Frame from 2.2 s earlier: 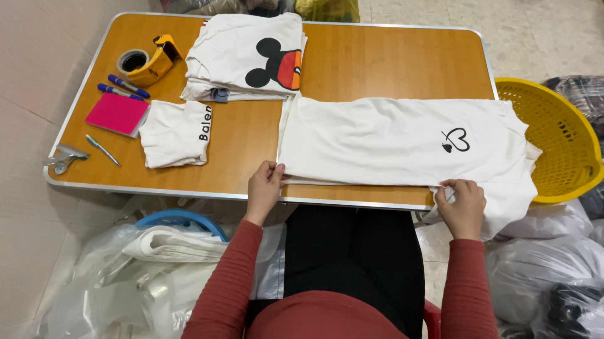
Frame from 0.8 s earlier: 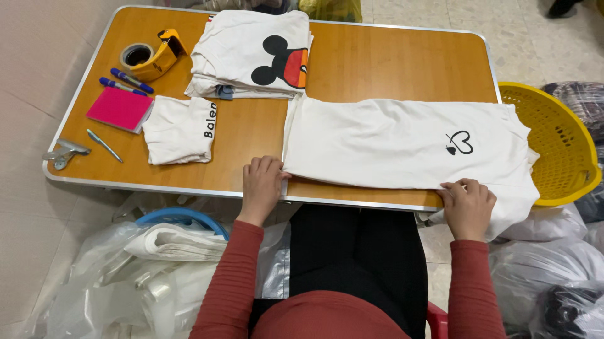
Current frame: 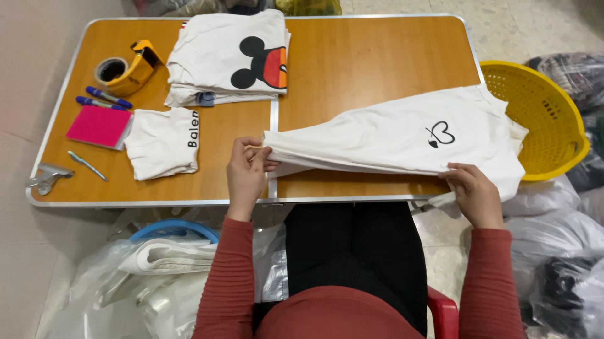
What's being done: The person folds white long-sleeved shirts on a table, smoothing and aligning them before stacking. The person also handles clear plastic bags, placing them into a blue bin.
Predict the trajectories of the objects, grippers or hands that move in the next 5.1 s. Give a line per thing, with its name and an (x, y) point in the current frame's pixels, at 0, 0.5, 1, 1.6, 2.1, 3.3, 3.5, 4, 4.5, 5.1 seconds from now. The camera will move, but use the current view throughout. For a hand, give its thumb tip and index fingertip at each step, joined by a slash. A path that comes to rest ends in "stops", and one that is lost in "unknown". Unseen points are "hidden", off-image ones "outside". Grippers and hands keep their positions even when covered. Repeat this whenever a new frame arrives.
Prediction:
white shirt with black heart print: (394, 137) (394, 137) (385, 142) (393, 70) (383, 134) (388, 131) (390, 134) (391, 131) (391, 129) (387, 127)
left hand: (267, 148)/(260, 143) (272, 164)/(267, 143) (254, 151)/(252, 145) (254, 82)/(253, 68) (259, 184)/(267, 179) (318, 120)/(300, 98) (312, 116)/(297, 96) (309, 111)/(294, 93) (310, 110)/(293, 93) (302, 109)/(285, 91)
right hand: (450, 180)/(445, 174) (426, 183)/(441, 167) (468, 166)/(467, 156) (540, 80)/(528, 65) (442, 183)/(438, 164) (440, 101)/(459, 90) (450, 105)/(471, 94) (488, 121)/(505, 119) (503, 118)/(510, 123) (496, 109)/(507, 101)

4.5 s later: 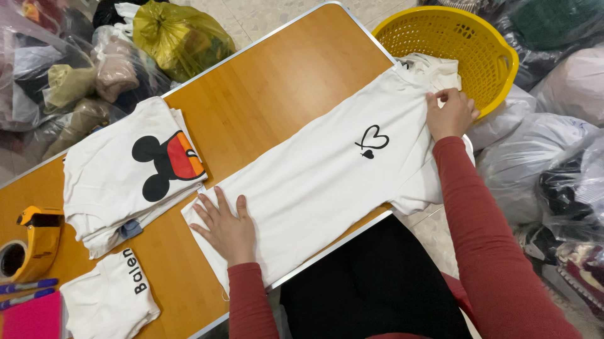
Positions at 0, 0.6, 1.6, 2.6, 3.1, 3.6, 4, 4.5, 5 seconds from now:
white shirt with black heart print: (332, 167) (326, 170) (326, 187) (323, 182) (327, 183) (329, 188) stops
left hand: (242, 197)/(216, 187) (233, 200)/(206, 189) (232, 205)/(203, 195) (277, 233)/(254, 214) (295, 242)/(269, 218) (291, 243)/(266, 219) (291, 242)/(266, 219) (381, 248)/(380, 235) (427, 261)/(445, 239)
right hand: (429, 97)/(438, 98) (418, 97)/(424, 85) (351, 169)/(358, 138) (383, 188)/(385, 166) (452, 195)/(462, 176) (466, 204)/(458, 202) (460, 215)/(454, 211) (488, 196)/(470, 191) (491, 206)/(472, 201)

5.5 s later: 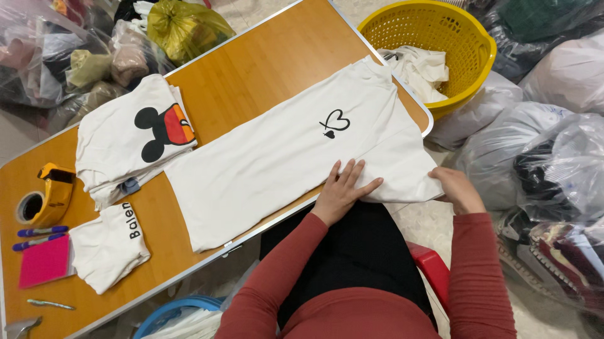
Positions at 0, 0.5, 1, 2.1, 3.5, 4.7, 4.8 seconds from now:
white shirt with black heart print: (294, 149) (291, 151) (290, 152) (281, 149) (287, 150) stops
left hand: (351, 187)/(380, 179) (369, 205)/(377, 199) (368, 182)/(377, 168) (320, 124)/(323, 134) (338, 169)/(338, 164) (349, 186)/(356, 174) (355, 186)/(357, 173)
right hand: (433, 172)/(428, 174) (427, 176)/(424, 157) (430, 198)/(411, 172) (392, 85)/(393, 85) (405, 110)/(423, 96) (424, 164)/(422, 146) (428, 162)/(419, 149)

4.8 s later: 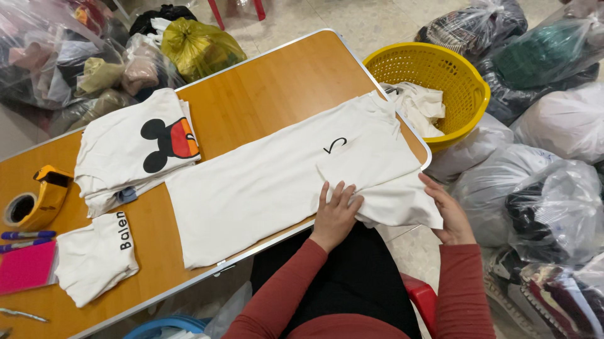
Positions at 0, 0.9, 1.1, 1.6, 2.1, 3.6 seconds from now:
left hand: (357, 210)/(360, 197) (329, 161)/(328, 167) (330, 166)/(309, 149) (329, 165)/(329, 154) (341, 179)/(334, 162) (258, 223)/(238, 203)
right hand: (429, 191)/(420, 177) (402, 133)/(402, 138) (392, 134)/(408, 146) (397, 129)/(411, 141) (402, 137)/(417, 145) (326, 162)/(344, 132)

